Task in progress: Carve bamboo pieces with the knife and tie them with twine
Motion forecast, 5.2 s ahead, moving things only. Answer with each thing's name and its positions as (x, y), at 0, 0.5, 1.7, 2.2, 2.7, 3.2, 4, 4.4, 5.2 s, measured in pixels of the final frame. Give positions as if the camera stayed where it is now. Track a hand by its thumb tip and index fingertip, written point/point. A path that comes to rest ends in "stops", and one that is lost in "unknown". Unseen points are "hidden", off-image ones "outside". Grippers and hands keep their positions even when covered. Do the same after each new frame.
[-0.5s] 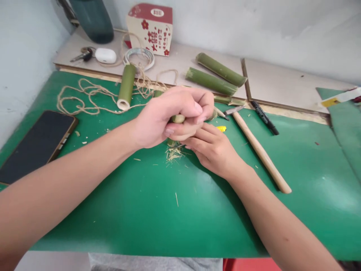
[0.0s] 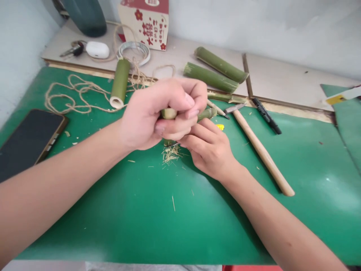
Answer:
green bamboo piece with carved ends: (169, 120) (176, 121) (169, 121) (177, 136) (179, 137) (182, 138) (160, 132) (161, 134) (160, 123)
yellow utility knife: (210, 131) hidden (211, 131) (207, 128) (205, 127) (211, 131) (206, 137) stops
left hand: (204, 109)/(192, 119) (226, 111)/(199, 118) (206, 100)/(189, 114) (209, 128)/(197, 141) (182, 138)/(190, 149) (212, 116)/(196, 126) (188, 114)/(174, 123) (196, 113)/(173, 124) (176, 92)/(167, 103)

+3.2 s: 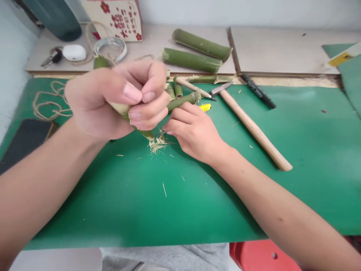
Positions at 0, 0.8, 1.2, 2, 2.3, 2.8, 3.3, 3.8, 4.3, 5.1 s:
green bamboo piece with carved ends: (129, 115) (119, 116) (119, 117) (122, 108) (120, 109) (128, 108) (136, 115) (136, 116) (136, 118) (122, 119)
yellow utility knife: (193, 115) (175, 121) (177, 121) (181, 122) (185, 123) (179, 117) (184, 119) (183, 121) (190, 120) (178, 114)
left hand: (151, 88)/(145, 103) (141, 94)/(122, 102) (142, 89)/(125, 104) (132, 76)/(117, 86) (128, 72)/(116, 83) (139, 74)/(123, 86) (149, 75)/(136, 94) (151, 55)/(129, 93) (145, 49)/(135, 91) (151, 82)/(128, 109)
right hand: (170, 126)/(165, 133) (164, 132)/(153, 133) (165, 133)/(154, 134) (163, 131)/(161, 135) (167, 133)/(163, 136) (164, 127)/(160, 132) (164, 131)/(162, 134) (166, 128)/(162, 136) (167, 131)/(163, 135) (163, 130)/(154, 134)

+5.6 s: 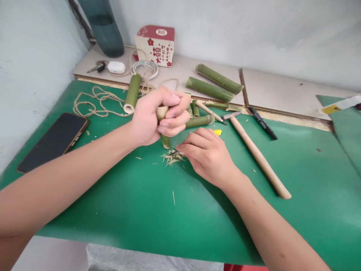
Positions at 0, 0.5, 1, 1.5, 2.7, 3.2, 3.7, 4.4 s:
green bamboo piece with carved ends: (164, 128) (154, 112) (146, 106) (142, 101) hidden hidden (67, 186) (178, 180)
yellow utility knife: (205, 139) (209, 138) (212, 137) (226, 140) (228, 133) stops
left hand: (184, 97)/(167, 113) (161, 57)/(145, 80) (132, 56)/(122, 71) (127, 51)/(117, 64) unknown
right hand: (183, 146)/(178, 149) (198, 134)/(193, 133) (204, 130)/(198, 129) (212, 127)/(201, 123) (70, 263)/(74, 229) (140, 182)/(132, 148) (236, 244)/(169, 237) unknown

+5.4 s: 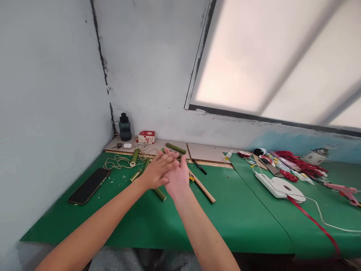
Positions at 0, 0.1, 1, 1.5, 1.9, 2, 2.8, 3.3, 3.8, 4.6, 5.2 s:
green bamboo piece with carved ends: (159, 193) (159, 193) (159, 193) (154, 190) (155, 178) (154, 178) (139, 176) (149, 178) (150, 187) (146, 180) (149, 182)
yellow utility knife: (192, 177) (191, 177) (181, 177) (193, 172) (193, 172) (194, 172) (195, 170) (193, 171) (192, 171) (181, 178) (169, 188)
left hand: (170, 173)/(173, 151) (159, 161)/(156, 147) (143, 181)/(151, 180) (143, 184)/(149, 181) (149, 175)/(149, 174) (150, 174)/(149, 173) (145, 167)/(147, 166) (153, 179)/(155, 175) (151, 191)/(155, 184) (147, 175)/(146, 167) (151, 179)/(154, 174)
right hand: (184, 159)/(173, 146) (199, 158)/(182, 144) (179, 177)/(177, 174) (186, 172)/(189, 170) (186, 172)/(186, 171) (186, 172)/(186, 172) (188, 172)/(189, 172) (185, 172)/(186, 172) (183, 172)/(184, 174) (172, 179)/(172, 177) (158, 191)/(155, 189)

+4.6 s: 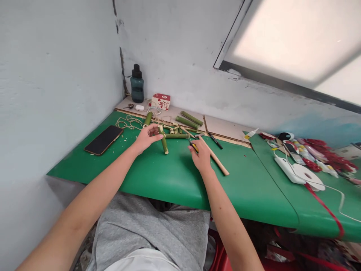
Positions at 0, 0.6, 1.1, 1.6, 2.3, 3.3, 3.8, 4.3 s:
yellow utility knife: (195, 148) (180, 155) (180, 152) (181, 150) (180, 151) (180, 148) stops
left hand: (165, 136)/(163, 129) (169, 141)/(171, 138) (170, 147)/(172, 145) (170, 147)/(170, 146) (170, 147)/(170, 143) stops
right hand: (189, 146)/(189, 144) (173, 154)/(170, 153) (173, 153)/(171, 153) (172, 153)/(169, 153) (171, 152)/(170, 150) (170, 152)/(168, 151) (171, 152)/(168, 151) (175, 151)/(170, 152)

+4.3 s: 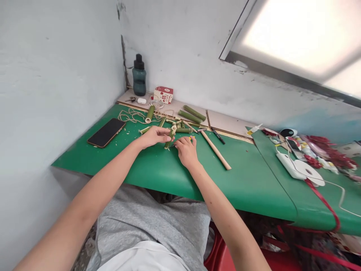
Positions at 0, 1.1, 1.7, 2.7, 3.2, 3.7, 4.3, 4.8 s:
left hand: (173, 139)/(174, 137) (172, 138)/(177, 136) (171, 133)/(175, 131) (171, 134)/(175, 132) (172, 135)/(177, 133) (172, 135)/(175, 133) (172, 134)/(173, 132) (170, 129)/(171, 130)

